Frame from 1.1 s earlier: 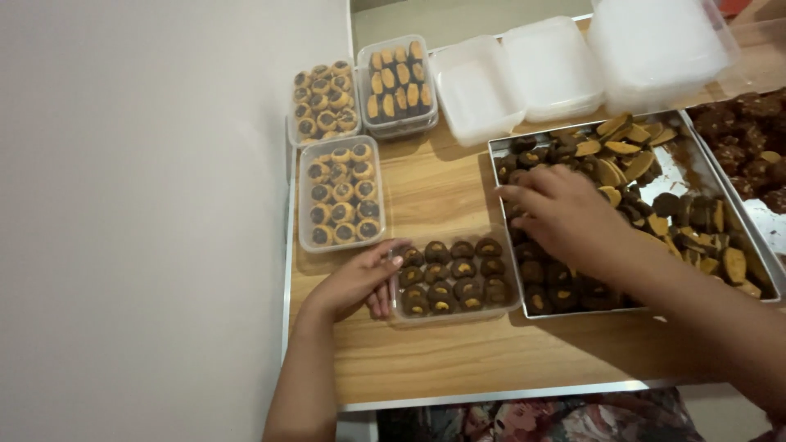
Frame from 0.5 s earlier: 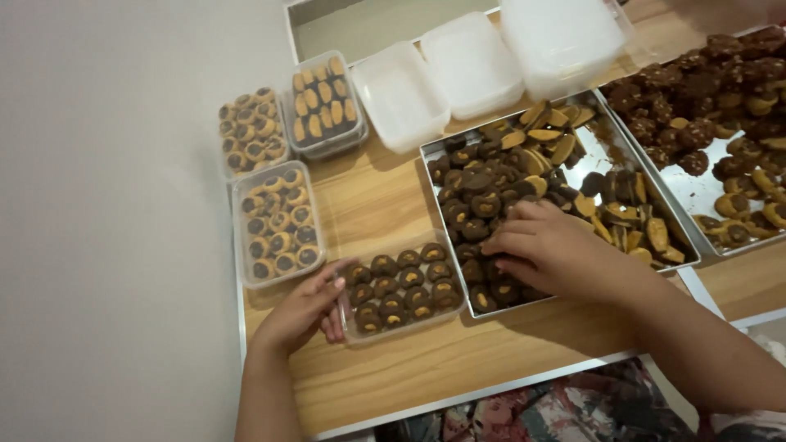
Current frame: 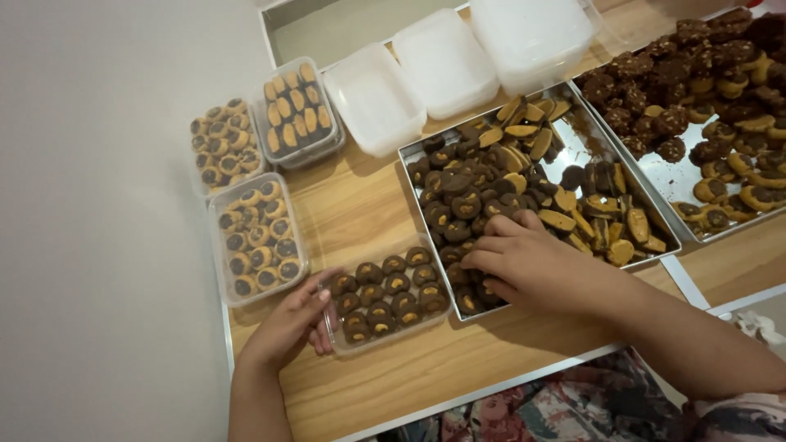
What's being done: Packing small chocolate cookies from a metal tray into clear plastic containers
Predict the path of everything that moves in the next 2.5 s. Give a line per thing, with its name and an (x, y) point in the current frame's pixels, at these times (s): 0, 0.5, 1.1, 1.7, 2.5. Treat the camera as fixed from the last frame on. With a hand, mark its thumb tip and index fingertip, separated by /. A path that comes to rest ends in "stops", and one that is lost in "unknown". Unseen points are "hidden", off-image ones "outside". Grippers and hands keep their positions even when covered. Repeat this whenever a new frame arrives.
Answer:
right hand: (489, 279)/(467, 264) (486, 274)/(471, 254) (482, 299)/(469, 303) (471, 307)/(467, 304) (477, 307)/(452, 296)

